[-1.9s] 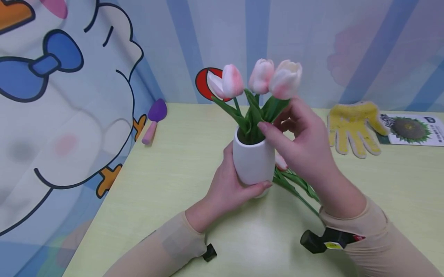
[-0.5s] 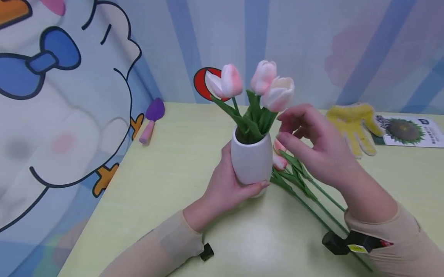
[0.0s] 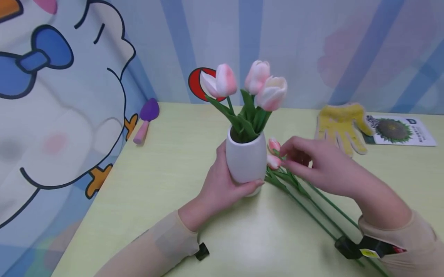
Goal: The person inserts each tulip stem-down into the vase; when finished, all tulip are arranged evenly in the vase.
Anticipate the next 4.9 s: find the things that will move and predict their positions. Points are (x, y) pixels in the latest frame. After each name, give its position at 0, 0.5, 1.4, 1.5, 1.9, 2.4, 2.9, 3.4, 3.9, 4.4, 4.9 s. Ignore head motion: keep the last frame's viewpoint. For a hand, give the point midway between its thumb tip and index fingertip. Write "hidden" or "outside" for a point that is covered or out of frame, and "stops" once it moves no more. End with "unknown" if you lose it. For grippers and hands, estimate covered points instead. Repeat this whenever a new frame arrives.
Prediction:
pink tulip with green leaves: (308, 183) (308, 183) (309, 184) (309, 184) (310, 182) (311, 178) (312, 169) (315, 156) (319, 142) (321, 122) (318, 109)
right hand: (277, 160) (291, 176) (302, 186) (303, 185) (303, 183) (304, 178) (305, 171) (309, 161) (309, 150) (307, 136) (304, 128)

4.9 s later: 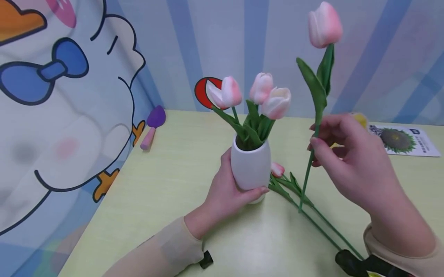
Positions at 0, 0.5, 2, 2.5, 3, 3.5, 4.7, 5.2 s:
pink tulip with green leaves: (318, 119) (319, 117) (341, 111) (353, 104) (390, 96) hidden (365, 103) (346, 108)
right hand: (307, 136) (304, 138) (315, 137) (319, 134) (348, 118) unknown

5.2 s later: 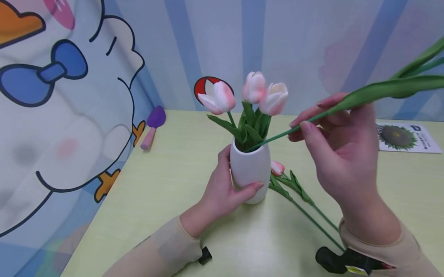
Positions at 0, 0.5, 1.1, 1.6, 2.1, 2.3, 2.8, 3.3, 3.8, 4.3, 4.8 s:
pink tulip with green leaves: (343, 105) (329, 111) (314, 116) (302, 121) (294, 120) (292, 120) (293, 120) (284, 122) (279, 123) (277, 124) (274, 127)
right hand: (305, 116) (293, 123) (282, 129) (274, 134) (266, 136) (268, 136) (272, 132) (264, 138) (265, 134) (271, 126) (274, 129)

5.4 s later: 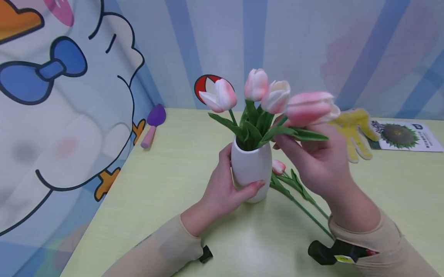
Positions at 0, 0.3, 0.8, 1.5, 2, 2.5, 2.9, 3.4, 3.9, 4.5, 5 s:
pink tulip with green leaves: (273, 131) (270, 129) (268, 131) (263, 134) (259, 136) stops
right hand: (272, 135) (270, 133) (267, 132) (261, 136) (263, 133) (265, 137) (276, 138) (281, 158) (294, 172) (312, 201) (318, 210)

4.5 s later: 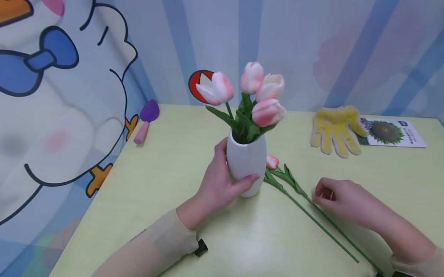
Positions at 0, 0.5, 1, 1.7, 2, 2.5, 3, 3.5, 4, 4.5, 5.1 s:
pink tulip with green leaves: (308, 199) (308, 199) (309, 199) (306, 189) (305, 183) (295, 165) (285, 151) (280, 134) (285, 114) (301, 91) (304, 66)
right hand: (304, 194) (310, 203) (320, 215) (317, 210) (315, 203) (302, 188) (292, 176) (285, 165) (282, 153) (284, 141) (276, 126)

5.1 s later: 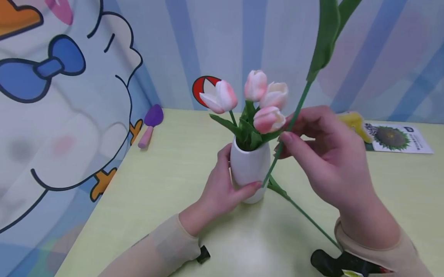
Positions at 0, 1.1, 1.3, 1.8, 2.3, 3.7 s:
pink tulip with green leaves: (310, 79) (358, 88) (369, 90) (332, 98) (319, 105) (303, 123)

